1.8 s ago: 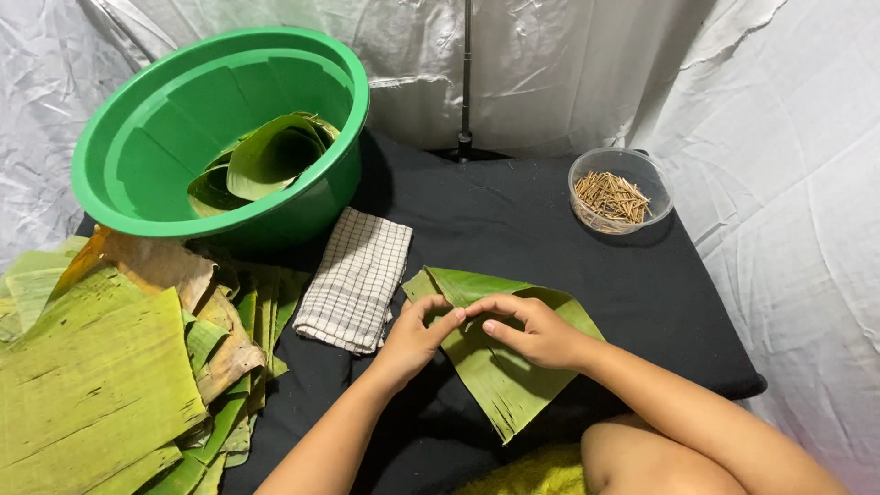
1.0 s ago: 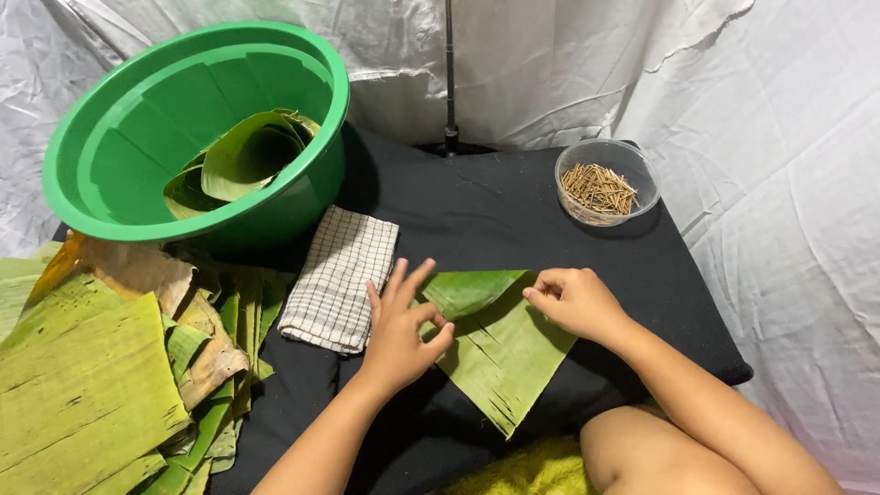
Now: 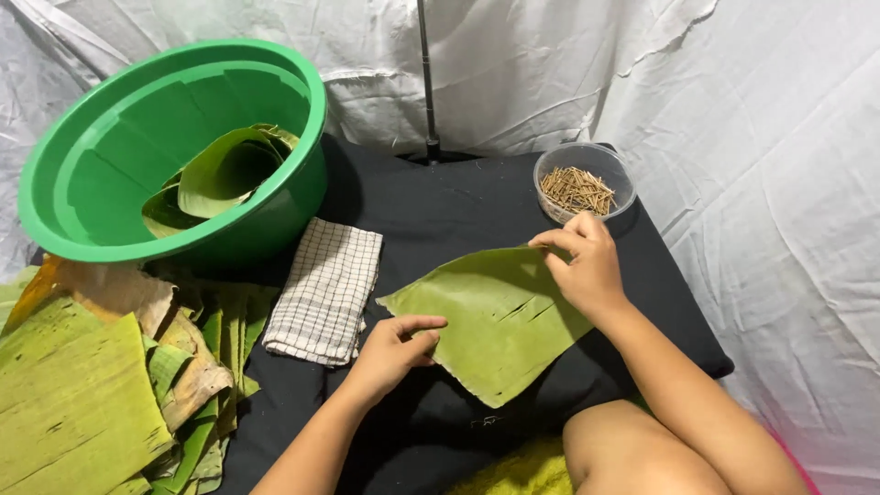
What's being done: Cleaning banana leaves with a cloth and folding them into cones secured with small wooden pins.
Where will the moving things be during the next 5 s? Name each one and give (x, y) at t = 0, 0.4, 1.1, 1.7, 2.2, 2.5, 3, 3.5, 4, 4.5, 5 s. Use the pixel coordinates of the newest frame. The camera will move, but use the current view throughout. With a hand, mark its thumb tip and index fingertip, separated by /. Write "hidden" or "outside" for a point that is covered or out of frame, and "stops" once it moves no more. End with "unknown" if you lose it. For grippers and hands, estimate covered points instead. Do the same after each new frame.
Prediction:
green banana leaf piece: (492, 316) (491, 321) (481, 297) (491, 324) (500, 341) (474, 303) (466, 307) (450, 293) (460, 292) (491, 281) (478, 136)
left hand: (434, 339)/(442, 321) (441, 335)/(444, 335) (435, 335)/(431, 308) (441, 361)/(450, 293) (454, 347)/(474, 390) (431, 313)/(451, 353) (429, 295)/(413, 371) (414, 293)/(432, 357) (454, 356)/(454, 325) (455, 332)/(475, 309) (471, 191)/(488, 182)
right hand: (545, 252)/(537, 246) (539, 239)/(529, 248) (495, 300)/(504, 304) (483, 343)/(522, 349) (518, 365)/(505, 356) (525, 308)/(496, 271) (493, 318)/(471, 258) (445, 361)/(463, 246) (443, 343)/(442, 254) (484, 319)/(491, 244) (621, 168)/(613, 154)

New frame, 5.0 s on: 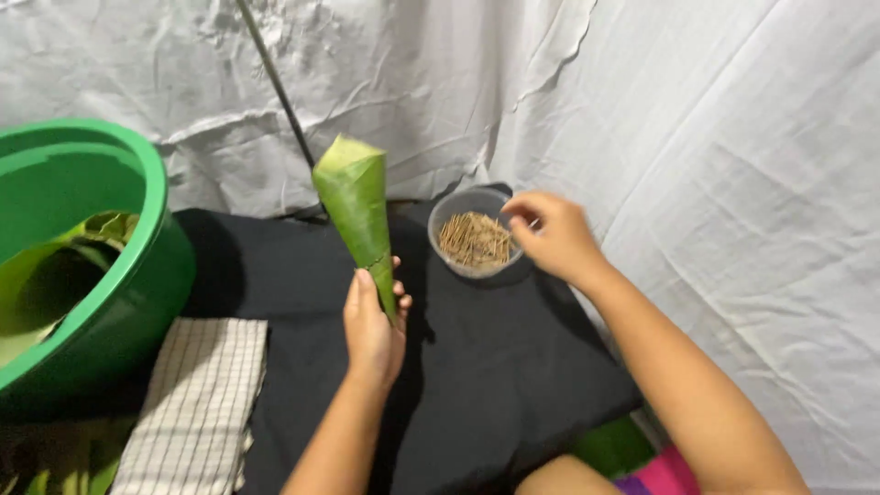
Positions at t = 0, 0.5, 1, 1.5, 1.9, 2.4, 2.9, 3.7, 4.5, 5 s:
green banana leaf piece: (357, 209) (414, 208) (404, 209) (406, 207) (409, 204) (424, 206) (426, 201) (429, 205) (426, 200) (449, 196)
left hand: (359, 271)/(380, 255) (420, 264)/(419, 251) (419, 263)/(416, 251) (424, 264)/(418, 251) (430, 263)/(424, 248) (434, 266)/(430, 251) (439, 272)/(435, 251) (442, 278)/(437, 254) (446, 280)/(436, 251) (453, 283)/(443, 260)
right hand: (517, 223)/(506, 210) (477, 266)/(475, 261) (471, 260)/(478, 263) (476, 250)/(480, 248) (454, 256)/(453, 248) (456, 261)/(457, 256) (462, 255)/(464, 251) (457, 260)/(459, 257) (454, 266)/(455, 259) (450, 269)/(461, 245)

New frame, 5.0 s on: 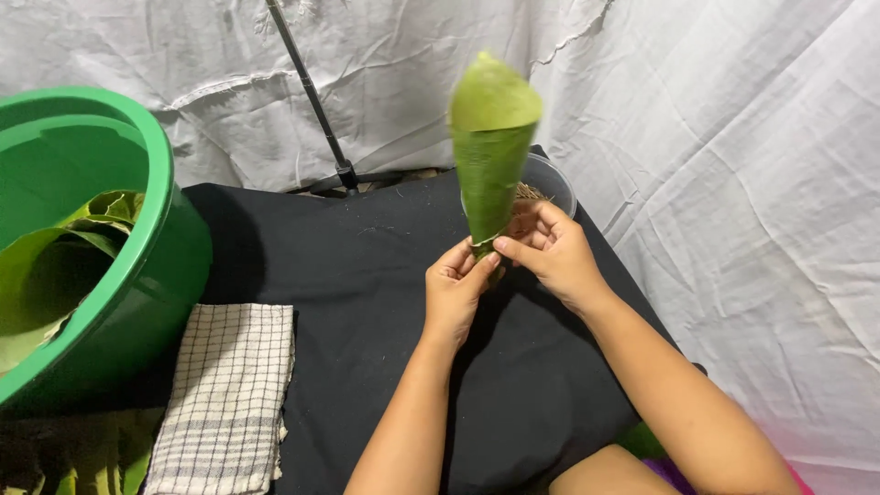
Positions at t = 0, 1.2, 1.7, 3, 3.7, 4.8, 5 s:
green banana leaf piece: (491, 158) (527, 194) (465, 296) (451, 291) (436, 283) (427, 278) (435, 288)
left hand: (494, 258)/(480, 233) (426, 237)/(430, 225) (381, 238)/(393, 232) (408, 231)/(409, 224) (414, 243)/(405, 232) (378, 240)/(410, 219) (381, 250)/(421, 215)
right hand: (494, 243)/(505, 215) (536, 238)/(547, 213) (506, 283)/(514, 274) (481, 303)/(457, 250) (496, 299)/(447, 277) (472, 347)/(502, 259) (454, 341)/(464, 260)

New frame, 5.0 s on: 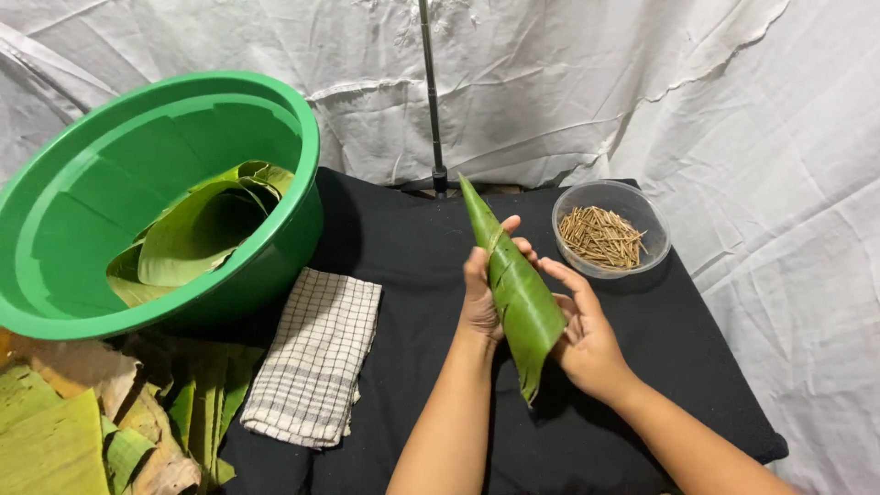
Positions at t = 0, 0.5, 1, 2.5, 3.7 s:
green banana leaf piece: (516, 289) (542, 269) (523, 260) (539, 294) (130, 302)
left hand: (472, 246)/(511, 220) (520, 248)/(513, 220) (512, 244)/(517, 235) (486, 244)/(510, 234) (148, 380)/(69, 320)
right hand: (529, 340)/(548, 267) (581, 285)/(588, 262) (538, 320)/(527, 312) (559, 313)/(559, 264) (212, 294)/(234, 233)

